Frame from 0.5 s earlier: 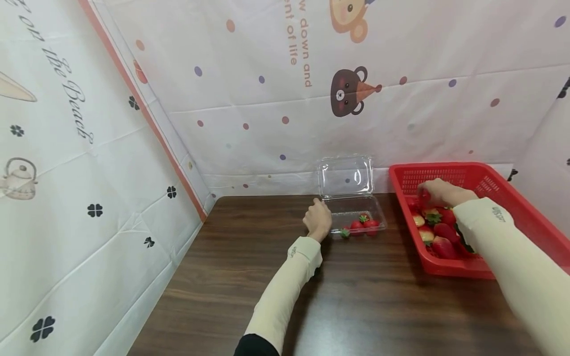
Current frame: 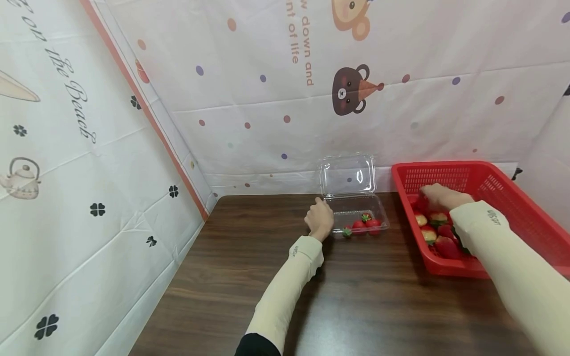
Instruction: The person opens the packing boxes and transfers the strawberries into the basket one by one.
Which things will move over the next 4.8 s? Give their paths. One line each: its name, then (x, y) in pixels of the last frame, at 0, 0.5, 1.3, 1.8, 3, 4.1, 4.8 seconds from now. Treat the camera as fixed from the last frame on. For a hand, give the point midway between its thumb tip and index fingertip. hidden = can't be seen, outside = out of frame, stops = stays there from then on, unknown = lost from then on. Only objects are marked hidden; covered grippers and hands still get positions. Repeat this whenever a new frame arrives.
red strawberry: (358, 226) (358, 226) (352, 222) (351, 220) (406, 145) hidden hidden

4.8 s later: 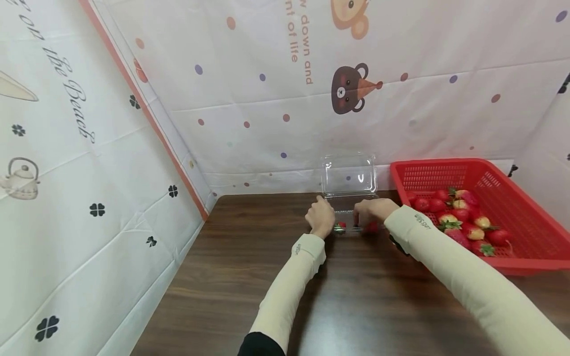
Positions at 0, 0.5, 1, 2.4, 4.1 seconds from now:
red strawberry: (371, 226) (361, 215) (373, 169) hidden hidden
red strawberry with green leaves: (372, 211) (372, 211) (372, 211) (372, 211) (358, 200)
right hand: (366, 227) (362, 223) (371, 175) (435, 200) (365, 206)

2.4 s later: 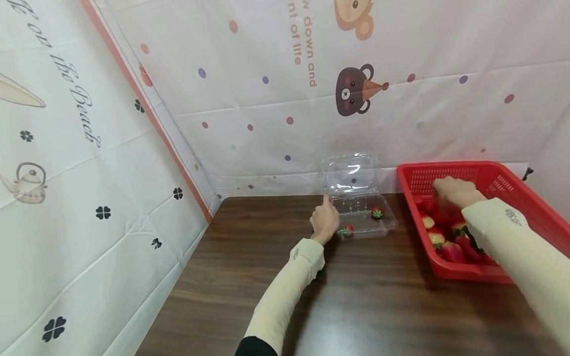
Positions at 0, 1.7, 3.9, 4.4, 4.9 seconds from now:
red strawberry with green leaves: (377, 213) (363, 204) hidden hidden hidden
right hand: (444, 204) (371, 209) (447, 197) (356, 218) unknown

